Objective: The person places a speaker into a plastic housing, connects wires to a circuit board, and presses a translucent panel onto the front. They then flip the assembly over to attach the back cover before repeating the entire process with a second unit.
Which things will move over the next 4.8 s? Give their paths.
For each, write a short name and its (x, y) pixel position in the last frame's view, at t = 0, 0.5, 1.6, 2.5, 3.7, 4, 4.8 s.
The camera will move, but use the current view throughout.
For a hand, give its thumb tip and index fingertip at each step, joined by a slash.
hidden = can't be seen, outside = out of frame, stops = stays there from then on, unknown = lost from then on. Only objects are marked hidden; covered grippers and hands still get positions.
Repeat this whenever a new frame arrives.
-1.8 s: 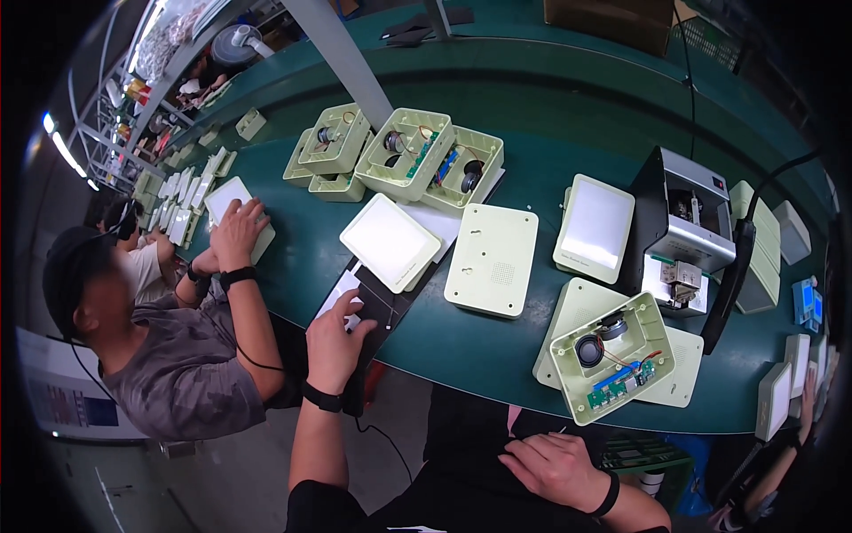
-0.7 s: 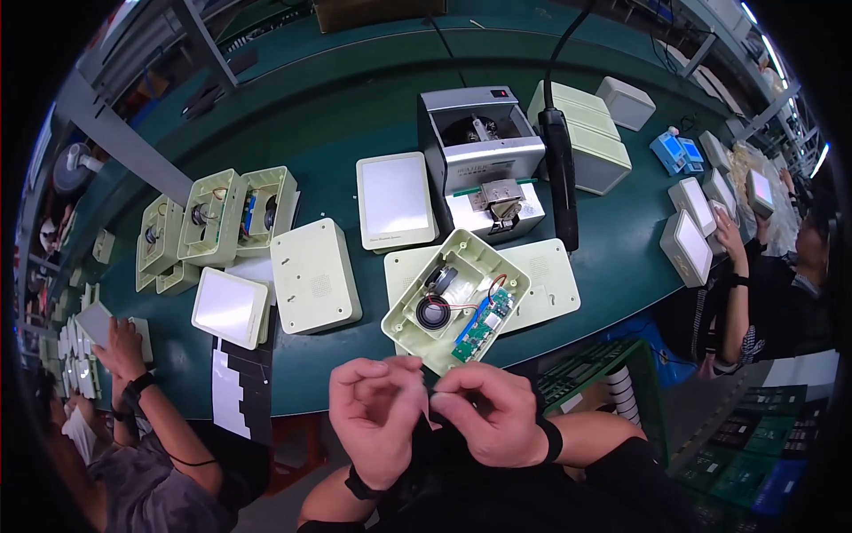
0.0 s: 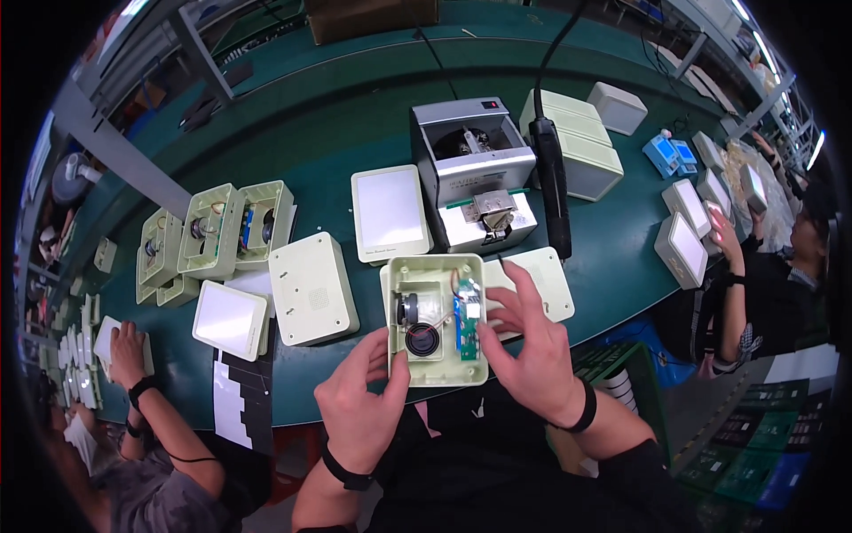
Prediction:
small black tape strip: (502, 264) (428, 266) hidden (436, 305) (435, 296) (435, 297) (444, 323)
left hand: (407, 353)/(389, 327) (429, 328)/(425, 299) (427, 320)/(423, 310) (423, 315)/(422, 304) (427, 312)/(427, 302) (429, 313)/(426, 304) (433, 332)/(431, 324)
right hand: (481, 327)/(510, 262) (456, 313)/(437, 267) (447, 315)/(442, 297) (453, 312)/(445, 298) (450, 302)/(450, 292) (455, 301)/(449, 293) (467, 326)/(463, 320)

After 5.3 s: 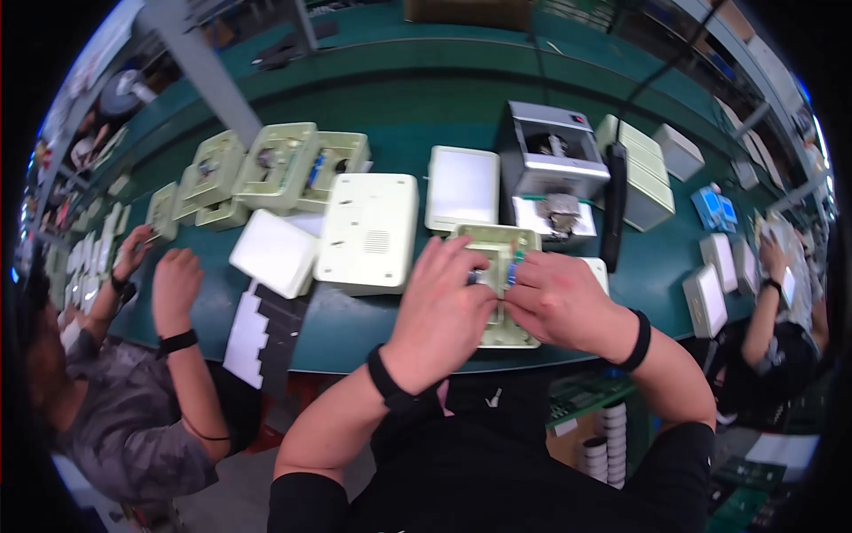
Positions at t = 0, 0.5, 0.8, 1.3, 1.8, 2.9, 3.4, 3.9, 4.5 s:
translucent front panel with green frame: (274, 252) (274, 252) (276, 246) (216, 271) (460, 288) (544, 428) (552, 420) (545, 425) (550, 428)
left hand: (483, 304)/(488, 293) (308, 279)/(278, 245) (305, 278)/(285, 243) (230, 328)/(218, 296) (388, 369)/(375, 298) (513, 443)/(519, 411) (532, 438)/(551, 425) stops
right hand: (512, 312)/(514, 306) (545, 299)/(549, 290) (534, 309)/(536, 301) (537, 316)/(543, 307) (499, 301)/(496, 279) (541, 305)/(540, 299) (540, 313)/(547, 314) stops

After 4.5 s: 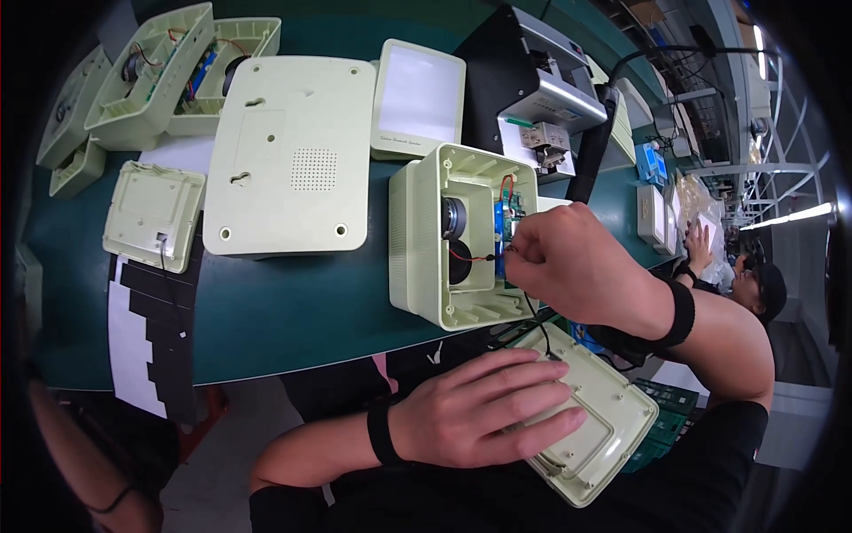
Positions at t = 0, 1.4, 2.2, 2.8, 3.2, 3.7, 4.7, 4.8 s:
pale green speaker housing with circuit board: (473, 237) (473, 237) (473, 237) (473, 237) (473, 237) (473, 237) (450, 354) (446, 354)
translucent front panel with green frame: (582, 416) (531, 226) (498, 223) (498, 221) (496, 218) (485, 226) (493, 405) (489, 416)
left hand: (543, 423)/(576, 414) (506, 330)/(486, 291) (501, 318)/(473, 318) (497, 322)/(477, 311) (497, 325)/(475, 309) (490, 370)/(479, 319) (453, 424)/(369, 308) (454, 432)/(369, 315)
right hand: (513, 262)/(527, 265) (530, 328)/(537, 160) unknown

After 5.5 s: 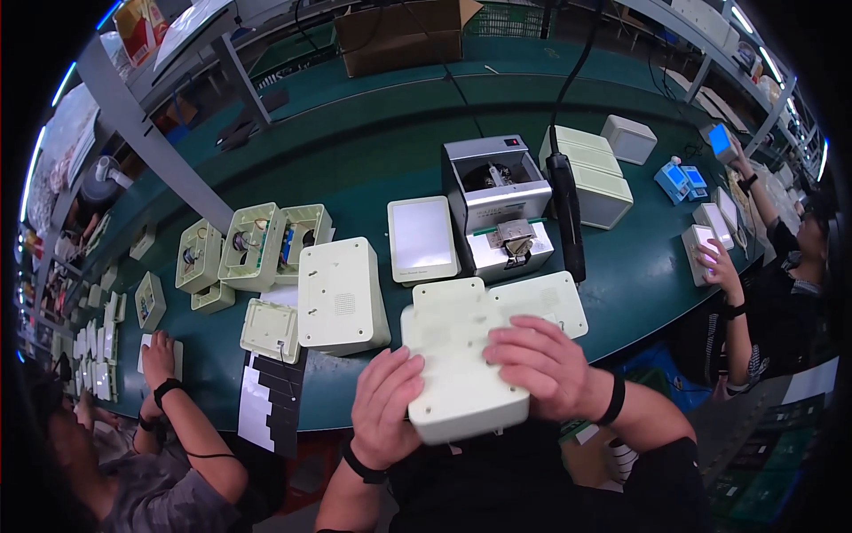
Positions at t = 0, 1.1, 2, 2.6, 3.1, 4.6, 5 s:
pale green speaker housing with circuit board: (463, 373) (471, 319) (468, 329) (468, 329) (468, 329) hidden hidden
pale green speaker housing with circuit board: (250, 245) (254, 248) (455, 312) (466, 309) stops
small black tape strip: hidden hidden hidden (274, 425) (267, 432) hidden (473, 250)
left hand: (445, 405)/(416, 376) (269, 285)/(245, 271) (470, 394)/(442, 366) (282, 426)/(268, 420) (273, 431)/(263, 421) (419, 406)/(398, 360) (443, 311)/(452, 272)
right hand: (495, 392)/(510, 371) (479, 391)/(475, 350) (527, 333)/(529, 281) (469, 458)/(465, 444) (449, 462)/(447, 451) (503, 369)/(505, 350) (481, 320)/(485, 254)

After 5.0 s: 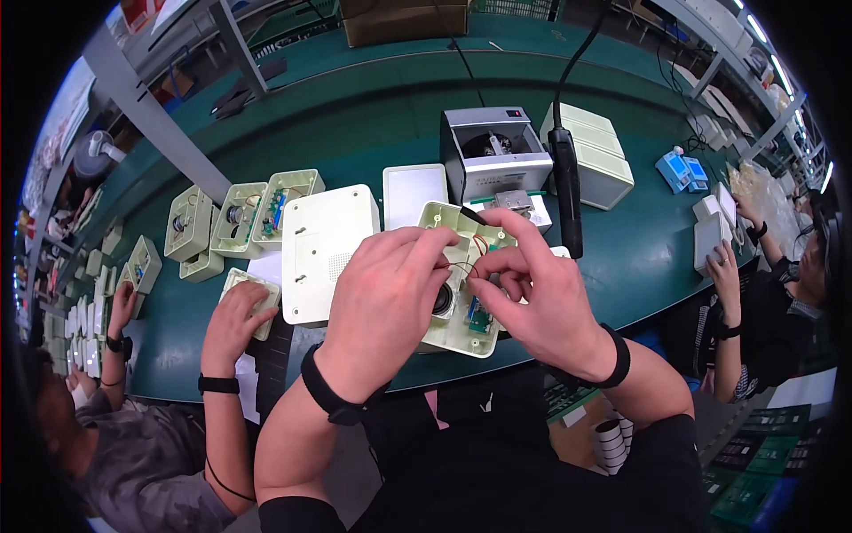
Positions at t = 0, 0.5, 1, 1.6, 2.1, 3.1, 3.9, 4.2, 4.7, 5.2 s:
small black tape strip: (473, 215) (467, 245) (462, 274) (463, 269) hidden hidden (461, 285) stops
left hand: (438, 276)/(450, 236) (437, 280)/(446, 264) (447, 282)/(445, 272) (447, 276)/(443, 270) (441, 257)/(440, 252) (445, 260)/(447, 256) (443, 288)/(441, 282) (446, 290)/(446, 282) (435, 291)/(437, 279) (290, 318)/(236, 270)
right hand: (478, 288)/(484, 219) (492, 263)/(490, 240) (474, 277)/(472, 256) (480, 277)/(478, 265) (481, 287)/(465, 269) (477, 263)/(475, 251) (477, 287)/(476, 277) (483, 290)/(482, 282) (484, 285)/(487, 280) (511, 278)/(513, 273)

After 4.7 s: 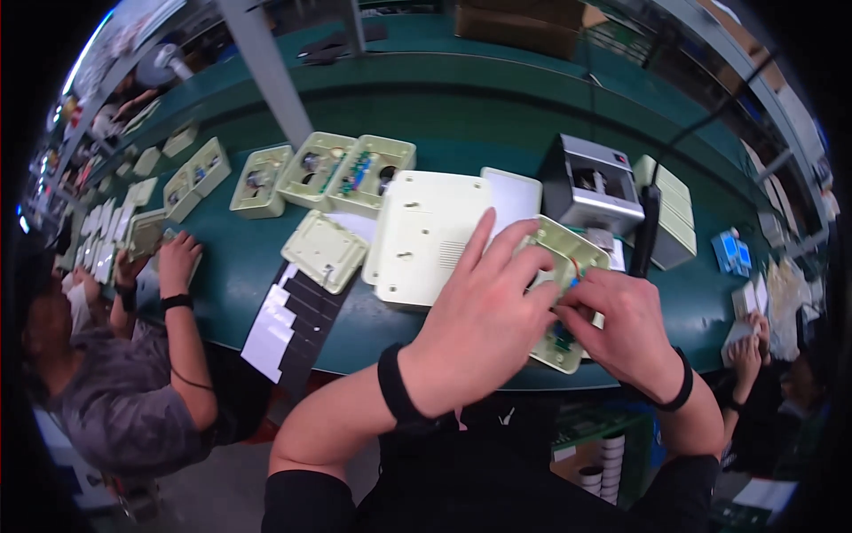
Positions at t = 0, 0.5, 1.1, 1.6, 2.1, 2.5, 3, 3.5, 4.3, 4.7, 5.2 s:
translucent front panel with green frame: (325, 251) (325, 251) (240, 258) (308, 370) (382, 392) (550, 490) (600, 471) (604, 467) (591, 474) (582, 469) (596, 461)
left hand: (527, 304)/(534, 294) (342, 283)/(298, 219) (284, 321)/(232, 231) (348, 499)/(283, 306) (316, 414)/(354, 355) (520, 500)/(546, 495) (567, 469)/(594, 459) (564, 464)/(593, 457) (552, 462)/(576, 459) (540, 451)/(564, 442) (574, 449)/(599, 430)
right hand: (564, 310)/(568, 306) (598, 312)/(603, 308) (580, 363)/(584, 365) (412, 452)/(412, 435) (542, 409)/(538, 403) (580, 356)/(585, 347) (588, 344)/(588, 334) (585, 338)/(585, 333) (586, 347)/(589, 341) (584, 336)/(590, 337) (600, 336)/(605, 335)

